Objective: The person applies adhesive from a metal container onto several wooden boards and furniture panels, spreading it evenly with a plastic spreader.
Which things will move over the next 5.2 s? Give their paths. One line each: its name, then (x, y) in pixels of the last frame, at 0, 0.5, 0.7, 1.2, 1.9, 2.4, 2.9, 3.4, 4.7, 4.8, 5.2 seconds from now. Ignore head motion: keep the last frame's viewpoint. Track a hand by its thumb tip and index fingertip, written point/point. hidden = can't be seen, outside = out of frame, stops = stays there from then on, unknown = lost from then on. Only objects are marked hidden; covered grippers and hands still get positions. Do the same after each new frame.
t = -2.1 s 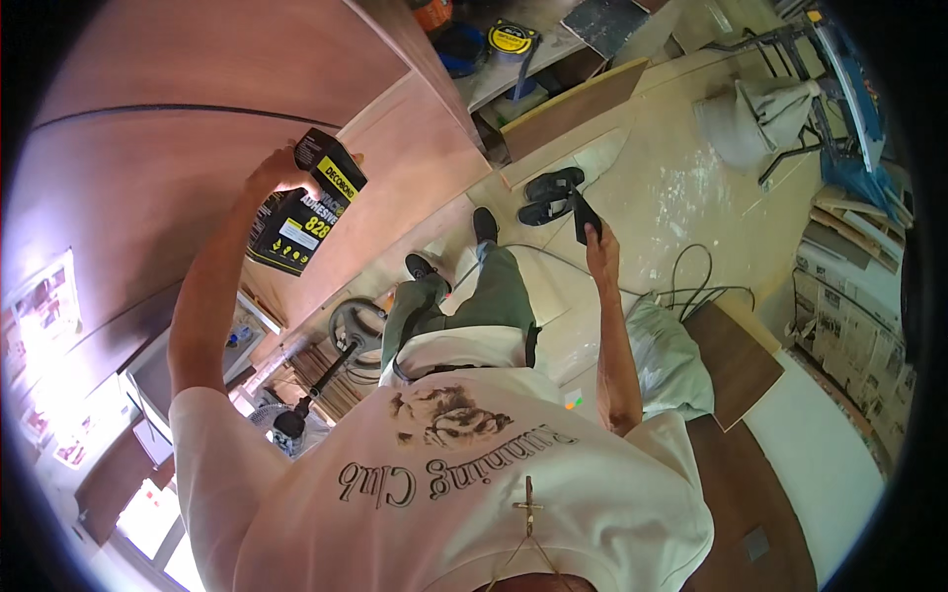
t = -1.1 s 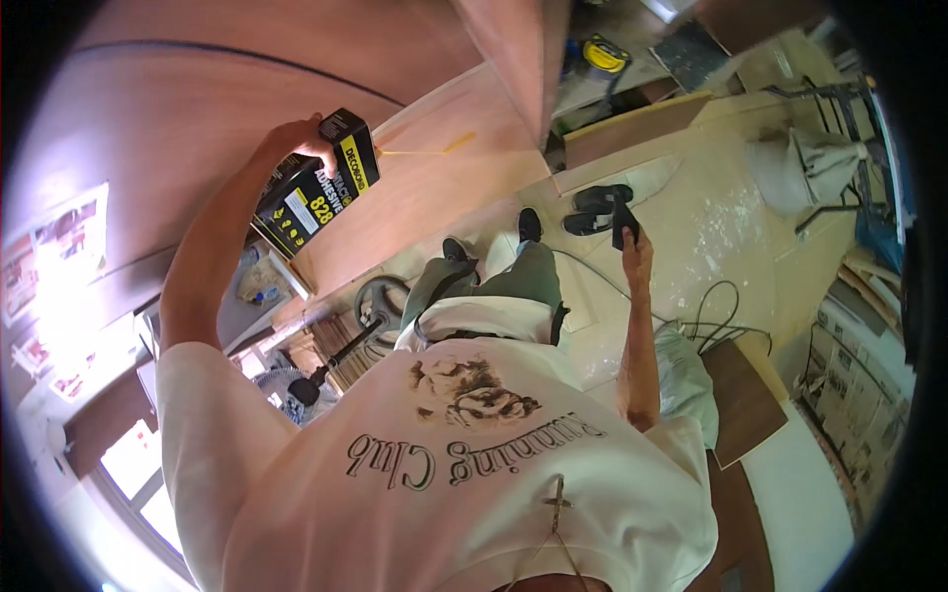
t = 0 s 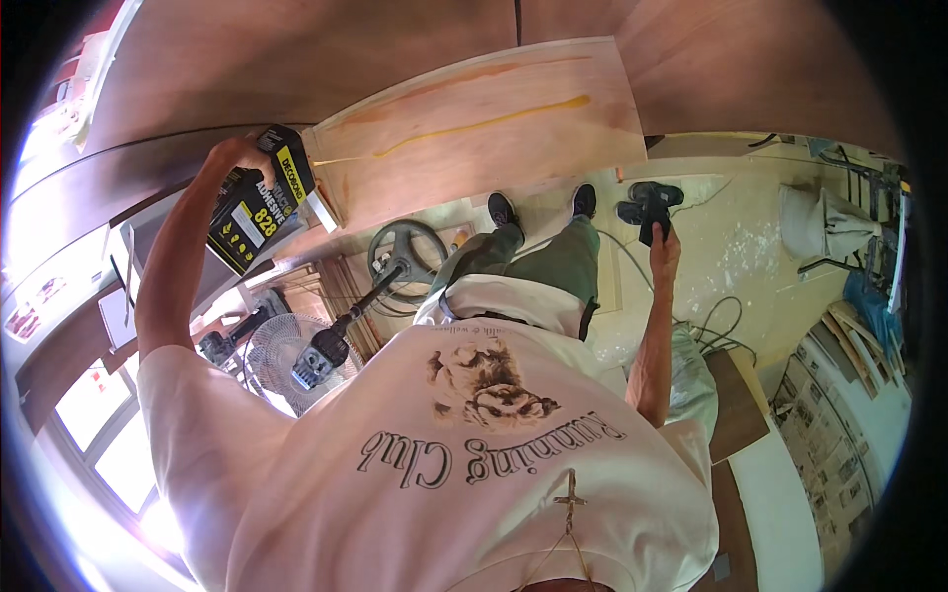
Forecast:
black and yellow adhesive can: (259, 203) (258, 198) (266, 192) (271, 183) (276, 170) (266, 170) (272, 174) (267, 179) (265, 182) stops
black plastic spreader: (655, 219) (648, 227) (643, 244) (621, 270) (597, 289) (579, 288) (590, 270) (596, 247) (605, 234) (597, 229) (604, 233)
left hand: (267, 185)/(261, 142) (267, 182)/(264, 136) (273, 182)/(272, 149) (276, 173)/(280, 127) (281, 166)/(286, 104) (277, 168)/(283, 101) (276, 170)/(279, 105) (274, 171)/(270, 105) (269, 173)/(265, 119) (268, 175)/(264, 121) (269, 179)/(268, 137)
right hand: (658, 222)/(659, 218) (650, 232)/(652, 228) (643, 246)/(647, 241) (621, 275)/(625, 265) (594, 297)/(600, 288) (583, 300)/(590, 290) (592, 277)/(599, 270) (596, 252)/(600, 243) (604, 240)/(608, 235) stops

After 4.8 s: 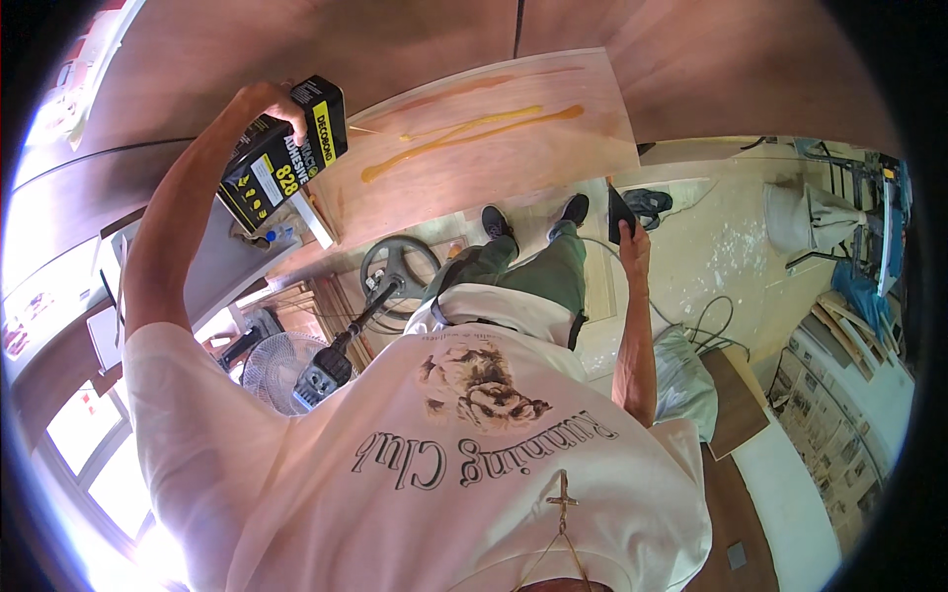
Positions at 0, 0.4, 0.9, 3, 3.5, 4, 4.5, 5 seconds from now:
black and yellow adhesive can: (281, 157) (289, 157) (284, 164) (458, 358) (463, 348) stops
black plastic spreader: (618, 213) (625, 216) (617, 209) (443, 129) (376, 155) (342, 146) (345, 136) (340, 127)
left hand: (301, 141)/(295, 94) (303, 144)/(299, 109) (294, 149)/(290, 108) (468, 358)/(466, 364) (497, 343)/(504, 342) (475, 301)/(467, 298) (490, 300)/(481, 298) (470, 291)/(463, 289)
right hand: (625, 221)/(627, 219) (627, 222)/(628, 216) (618, 214)/(621, 209) (452, 128)/(442, 124) (387, 156)/(376, 153) (351, 143)/(341, 143) (356, 138)/(343, 134) (354, 126)/(337, 123)

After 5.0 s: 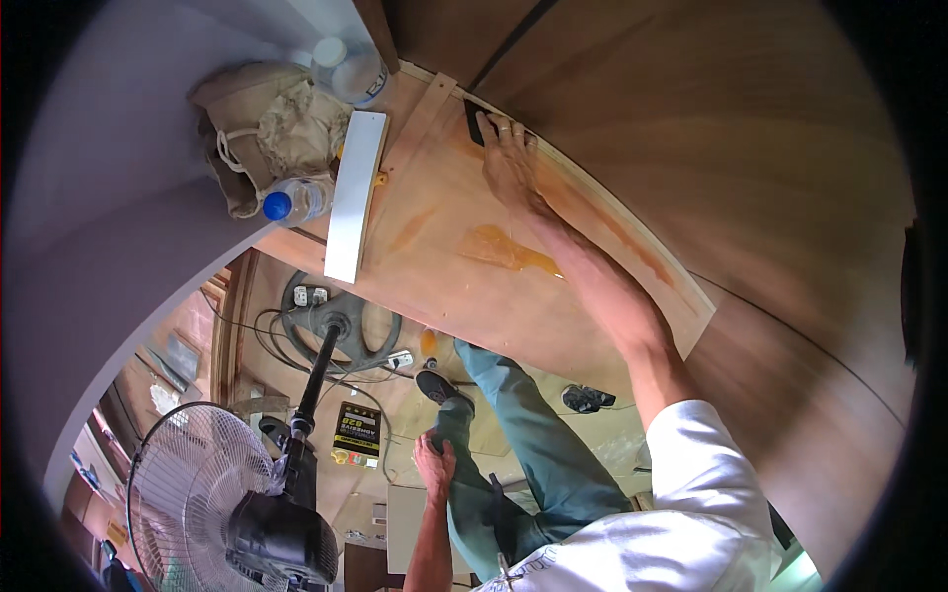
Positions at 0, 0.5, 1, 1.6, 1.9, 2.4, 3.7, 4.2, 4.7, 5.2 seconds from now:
black plastic spreader: (480, 123) (475, 135) (472, 112) (504, 145) (460, 155) (447, 128) (456, 137) (479, 104) (468, 109) (469, 106)
right hand: (498, 148)/(483, 113) (473, 155)/(464, 126) (482, 136)/(476, 103) (507, 172)/(501, 139) (477, 177)/(453, 155) (470, 151)/(435, 146) (484, 157)/(457, 139) (490, 114)/(480, 97) (487, 131)/(472, 104) (484, 129)/(470, 101)

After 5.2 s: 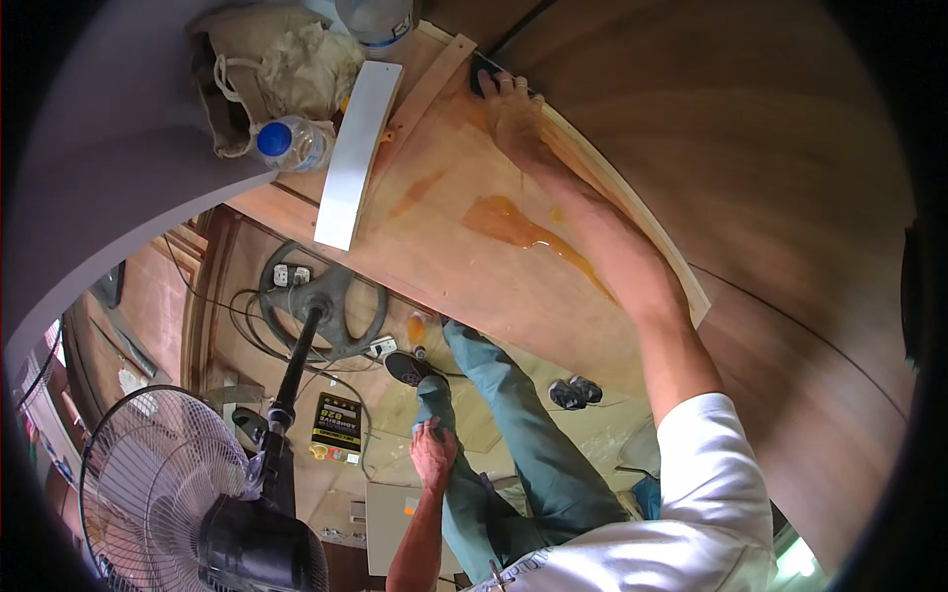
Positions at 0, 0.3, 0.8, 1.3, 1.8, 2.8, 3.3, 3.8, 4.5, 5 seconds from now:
black plastic spreader: (484, 75) (493, 81) (546, 115) (524, 139) (524, 111) (470, 159) (456, 183) (493, 244) (576, 151) (556, 186)
right hand: (498, 100)/(485, 70) (500, 107)/(489, 81) (539, 143)/(540, 108) (532, 162)/(536, 129) (527, 140)/(523, 115) (491, 177)/(456, 166) (484, 197)/(471, 174) (525, 256)/(506, 233) (574, 177)/(583, 146) (563, 214)/(559, 178)

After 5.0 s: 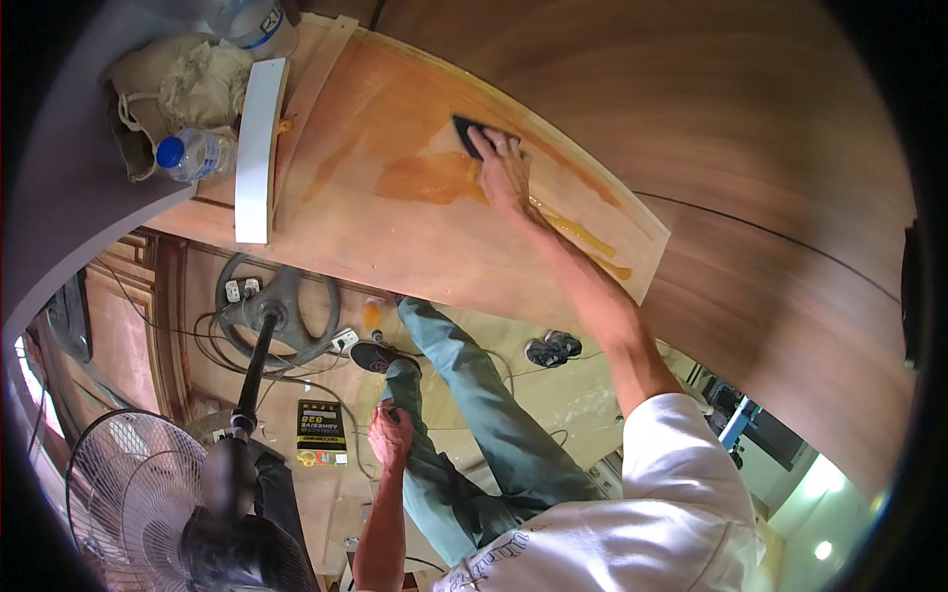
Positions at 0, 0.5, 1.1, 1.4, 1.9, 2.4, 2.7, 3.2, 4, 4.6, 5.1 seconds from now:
black plastic spreader: (474, 136) (522, 122) (524, 122) (527, 120) (534, 150) (406, 118) (453, 176) (399, 195) (314, 166) (361, 178) (506, 154)
right hand: (488, 163)/(476, 128) (532, 143)/(527, 115) (530, 144)/(529, 116) (531, 141)/(532, 113) (539, 173)/(538, 148) (435, 134)/(438, 117) (476, 195)/(457, 169) (432, 193)/(411, 168) (371, 171)/(335, 168) (380, 184)/(352, 185) (509, 166)/(509, 147)

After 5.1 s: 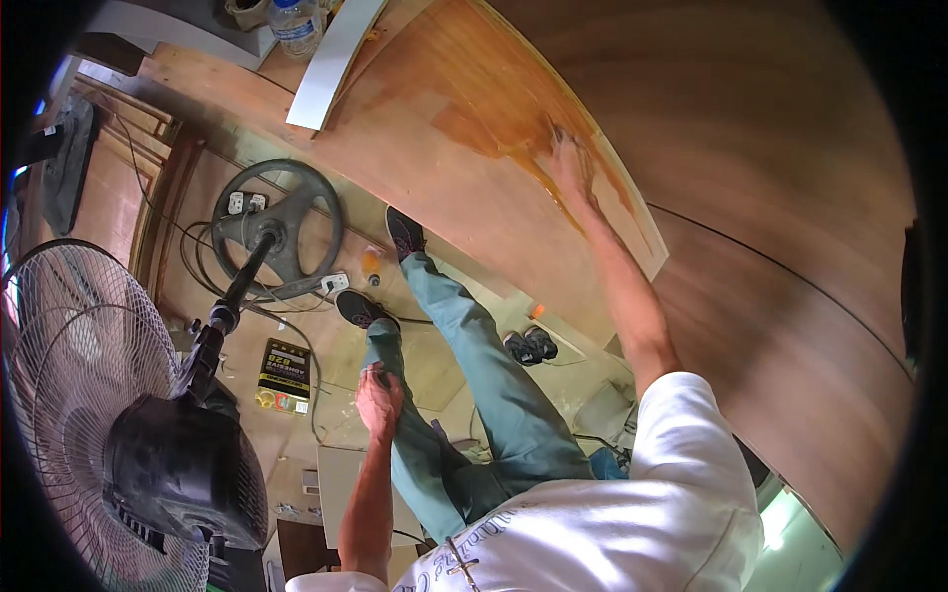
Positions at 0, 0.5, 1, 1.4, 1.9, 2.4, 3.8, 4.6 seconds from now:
black plastic spreader: (555, 133) (440, 85) (377, 93) (413, 119) (432, 79) (358, 129) (333, 149) (372, 131)
right hand: (556, 143)/(559, 128) (440, 107)/(450, 100) (398, 101)/(366, 102) (433, 126)/(400, 123) (438, 101)/(431, 82) (388, 134)/(349, 134) (350, 164)/(320, 154) (391, 141)/(362, 129)

